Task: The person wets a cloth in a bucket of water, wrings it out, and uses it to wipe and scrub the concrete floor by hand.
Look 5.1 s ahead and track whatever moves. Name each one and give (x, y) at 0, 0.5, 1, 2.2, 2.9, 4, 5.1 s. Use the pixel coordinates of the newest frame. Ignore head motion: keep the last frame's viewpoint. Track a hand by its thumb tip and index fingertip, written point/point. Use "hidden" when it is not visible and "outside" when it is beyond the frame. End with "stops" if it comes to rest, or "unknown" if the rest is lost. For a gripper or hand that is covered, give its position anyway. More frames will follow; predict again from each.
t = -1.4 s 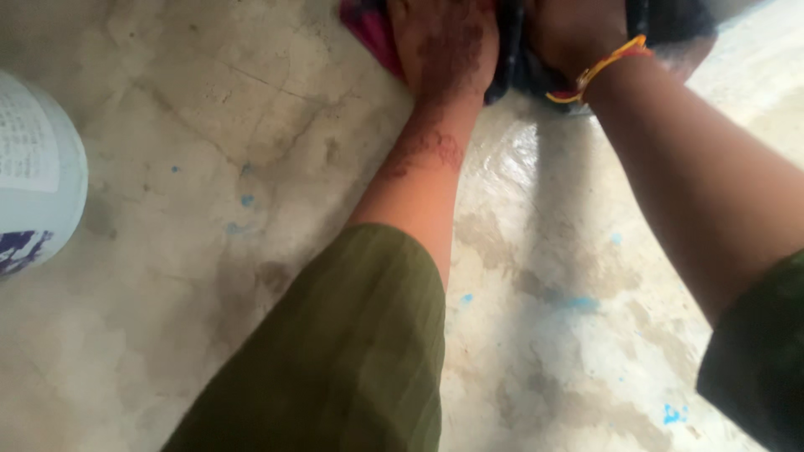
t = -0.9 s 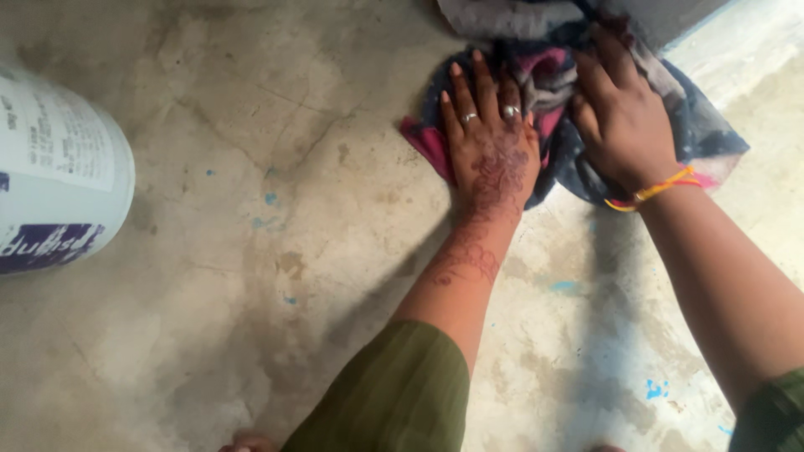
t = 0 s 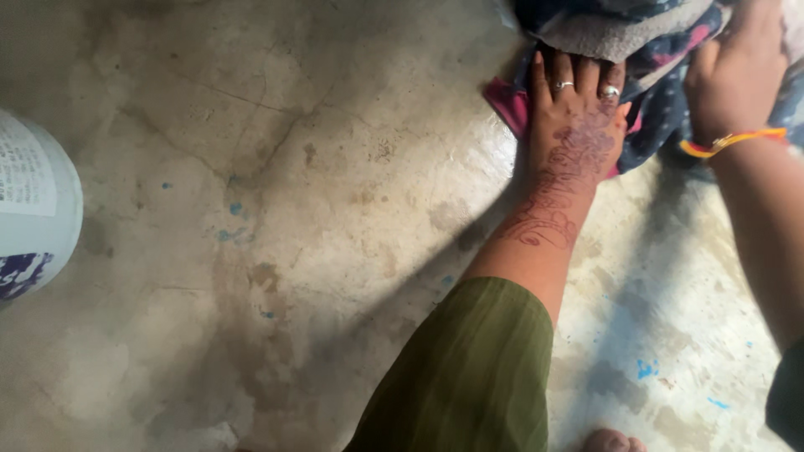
dark blue, pink and grey patterned cloth: (653, 69) (506, 122) (461, 63) (440, 85) (460, 67) (440, 32) outside
left hand: (630, 105)/(616, 45) (471, 140)/(450, 74) (419, 63)/(391, 2) (399, 93)/(367, 31) (409, 69)/(385, 1) (396, 52)/outside (303, 8)/outside
right hand: (711, 54)/(734, 7) (531, 137)/(542, 83) (478, 53)/(476, 5) (449, 76)/(455, 24) (464, 58)/(479, 3) (451, 63)/outside outside

